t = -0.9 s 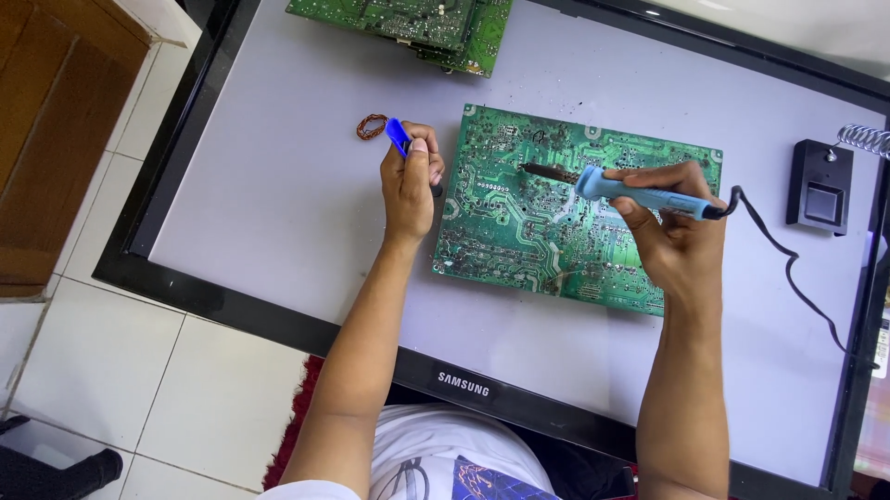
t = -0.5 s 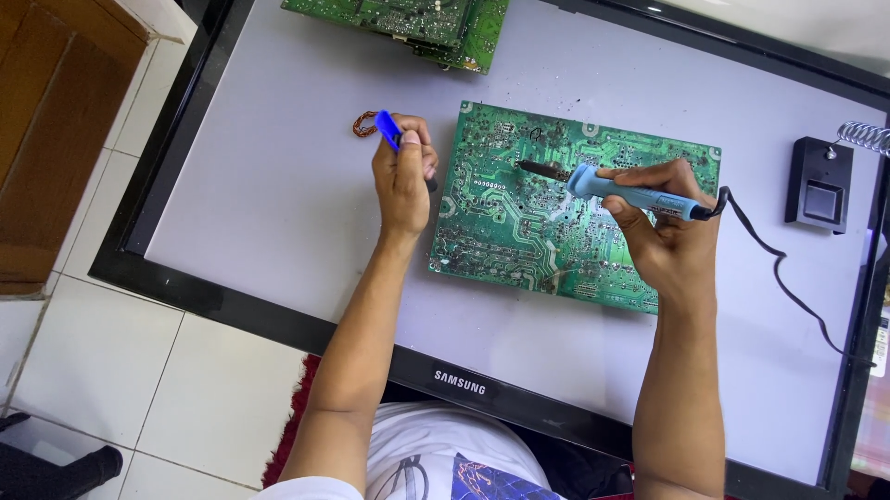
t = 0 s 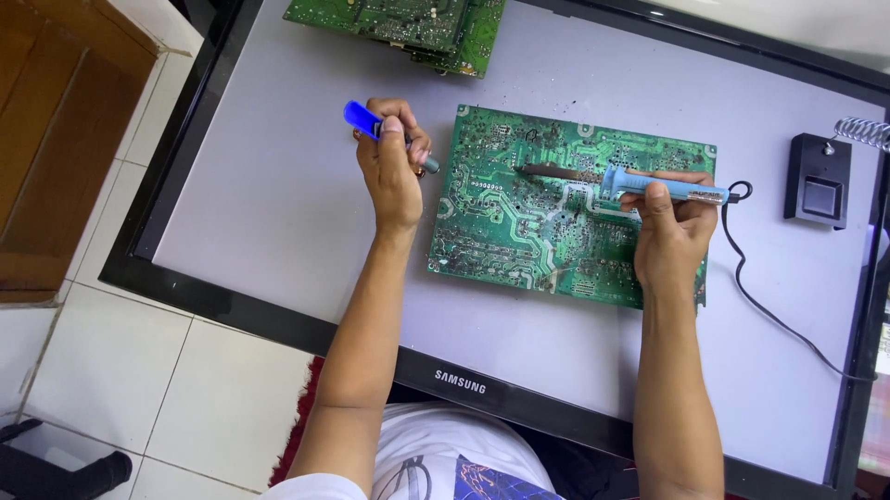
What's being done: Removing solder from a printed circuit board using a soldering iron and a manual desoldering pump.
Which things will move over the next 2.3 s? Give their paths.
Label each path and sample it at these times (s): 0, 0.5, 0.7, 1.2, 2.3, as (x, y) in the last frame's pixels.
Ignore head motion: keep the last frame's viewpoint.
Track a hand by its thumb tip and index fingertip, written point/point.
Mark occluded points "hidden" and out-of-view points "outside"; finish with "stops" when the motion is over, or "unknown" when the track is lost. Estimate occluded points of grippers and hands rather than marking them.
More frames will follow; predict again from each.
blue desoldering pump: (389, 135) (406, 147) (408, 147) (409, 151) (429, 119)
left hand: (394, 118)/(413, 126) (412, 133)/(431, 143) (414, 134)/(433, 144) (418, 138)/(431, 148) (445, 110)/(464, 125)

